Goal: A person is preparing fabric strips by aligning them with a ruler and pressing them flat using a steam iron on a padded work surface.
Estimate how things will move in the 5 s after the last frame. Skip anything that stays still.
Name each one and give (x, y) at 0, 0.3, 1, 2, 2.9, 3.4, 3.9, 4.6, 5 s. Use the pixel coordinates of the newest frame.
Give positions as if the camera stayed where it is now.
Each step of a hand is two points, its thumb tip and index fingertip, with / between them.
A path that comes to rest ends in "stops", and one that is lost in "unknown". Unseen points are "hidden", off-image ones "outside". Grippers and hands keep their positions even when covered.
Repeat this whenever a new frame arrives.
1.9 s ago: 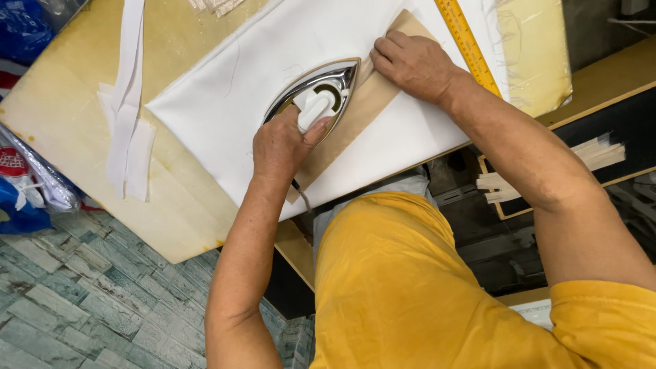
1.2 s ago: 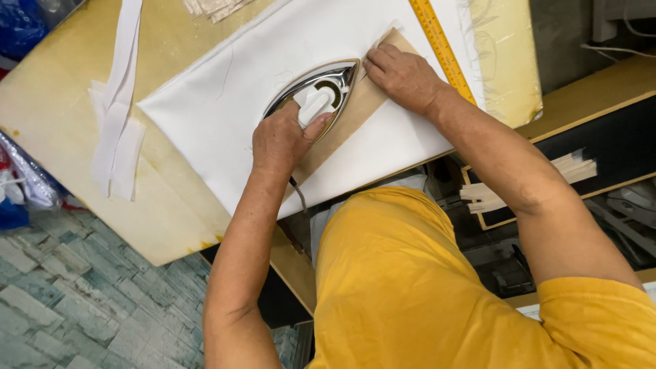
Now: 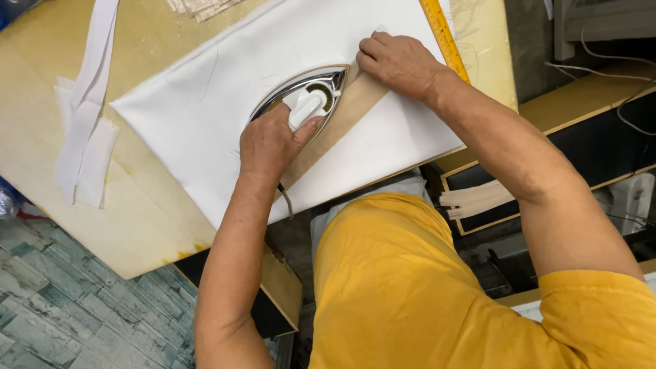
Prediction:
chrome and white iron: (297, 113) (298, 111) (307, 103) (311, 102) (322, 89) (331, 83) (341, 74) (330, 79) (334, 81)
yellow ruler: (441, 29) (441, 29) (441, 29) (441, 29) (441, 29) (441, 29) (540, 8) (442, 81) (471, 129)
left hand: (320, 121)/(283, 130) (319, 121)/(284, 126) (328, 112)/(291, 122) (333, 108)/(297, 116) (345, 96)/(307, 107) (353, 90)/(313, 99) (364, 82)/(322, 92) (368, 81)/(332, 79) (370, 72)/(338, 71)
right hand: (381, 56)/(366, 55) (385, 58)/(368, 54) (381, 60)/(368, 54) (379, 38)/(389, 49) (382, 38)/(389, 49) (391, 37)/(391, 44) (434, 44)/(435, 34) (445, 69)/(451, 49) (446, 70)/(455, 48)

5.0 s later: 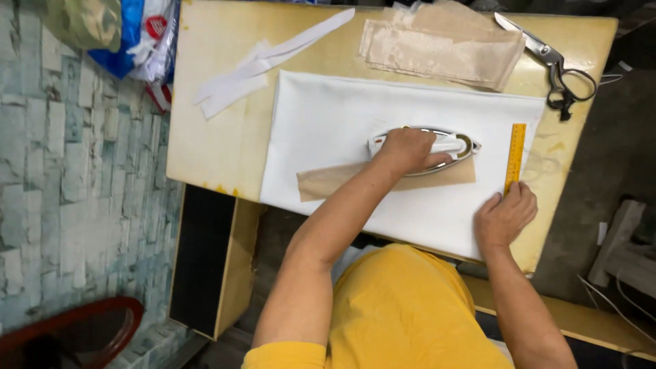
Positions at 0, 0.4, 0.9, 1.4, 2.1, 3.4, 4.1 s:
chrome and white iron: (423, 150) (424, 147) (429, 144) (423, 142) (448, 151) (444, 145) (424, 145)
yellow ruler: (511, 179) (511, 173) (517, 166) (512, 165) (549, 184) (538, 154) (527, 129)
left hand: (452, 158)/(429, 147) (447, 160)/(428, 150) (453, 152)/(420, 154) (455, 150)/(424, 154) (450, 152)/(417, 158) (447, 157)/(416, 152) (440, 162)/(407, 168)
right hand: (500, 195)/(515, 184) (498, 195)/(514, 183) (503, 192)/(518, 181) (514, 188)/(529, 175) (514, 197)/(517, 182) (508, 163)/(506, 159) (515, 158)/(516, 139)

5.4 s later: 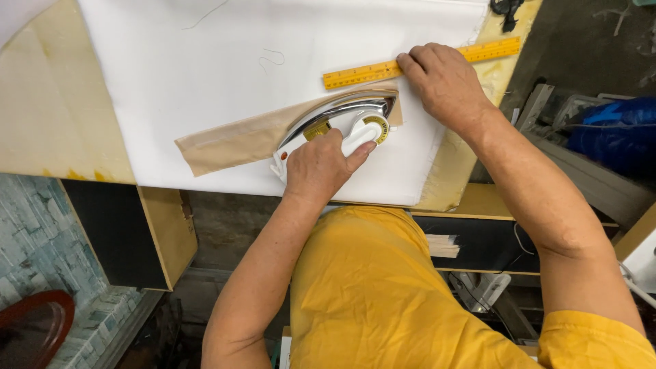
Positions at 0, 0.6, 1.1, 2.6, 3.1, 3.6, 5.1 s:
chrome and white iron: (334, 133) (317, 153) (233, 175) (234, 131) (234, 131) (234, 131) (241, 130)
yellow ruler: (422, 64) (414, 74) (415, 78) (415, 76) (412, 73) (415, 75) (411, 80)
left hand: (371, 147)/(333, 156) (350, 168)/(316, 176) (255, 176)/(237, 182) (217, 322)/(235, 298) unknown
right hand: (414, 74)/(403, 54) (405, 88)/(395, 70) (378, 116)/(384, 81) (375, 115)/(388, 80) (376, 106)/(389, 73) (375, 114)/(390, 78) (373, 115)/(388, 79)

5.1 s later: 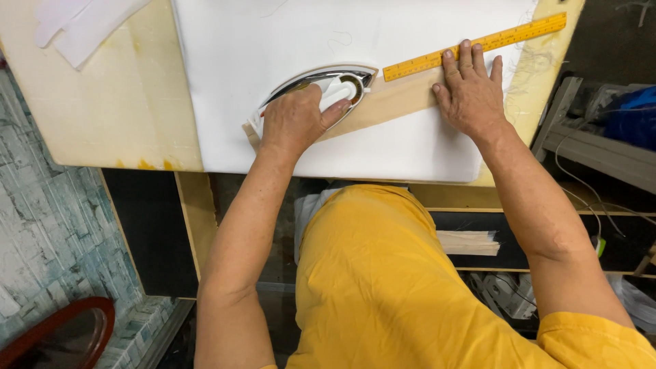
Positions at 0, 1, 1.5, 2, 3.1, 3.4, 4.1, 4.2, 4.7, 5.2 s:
chrome and white iron: (314, 103) (286, 141) (229, 166) (242, 108) (249, 117) (249, 120) (236, 140) (231, 142) (212, 156) (192, 168)
yellow ruler: (475, 47) (421, 62) (411, 69) (410, 68) (406, 70) (406, 70) (391, 76) (380, 80) (353, 88) (330, 92)
left hand: (343, 105)/(309, 111) (322, 151)/(288, 158) (254, 161)/(234, 168) (269, 114)/(236, 115) (278, 130)/(250, 127) (278, 130)/(250, 126) (264, 151)/(234, 153) (259, 155)/(230, 156) (241, 168)/(213, 170) (219, 179)/(193, 183)
right hand: (436, 85)/(448, 51) (389, 94)/(399, 63) (377, 106)/(387, 74) (378, 106)/(387, 74) (374, 106)/(384, 75) (375, 106)/(384, 75) (361, 105)/(372, 75) (351, 108)/(363, 79) (327, 119)/(333, 87) (302, 123)/(310, 91)

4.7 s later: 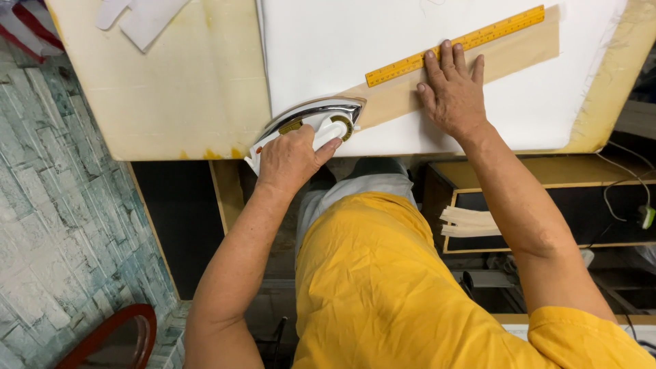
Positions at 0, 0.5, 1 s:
chrome and white iron: (305, 132) (284, 147) (246, 159)
yellow ruler: (455, 46) (430, 52) (401, 65)
left hand: (337, 142)/(303, 148) (314, 156)/(282, 164) (271, 172)/(242, 172)
right hand: (422, 84)/(429, 48) (397, 89)/(403, 54) (368, 106)/(373, 71)

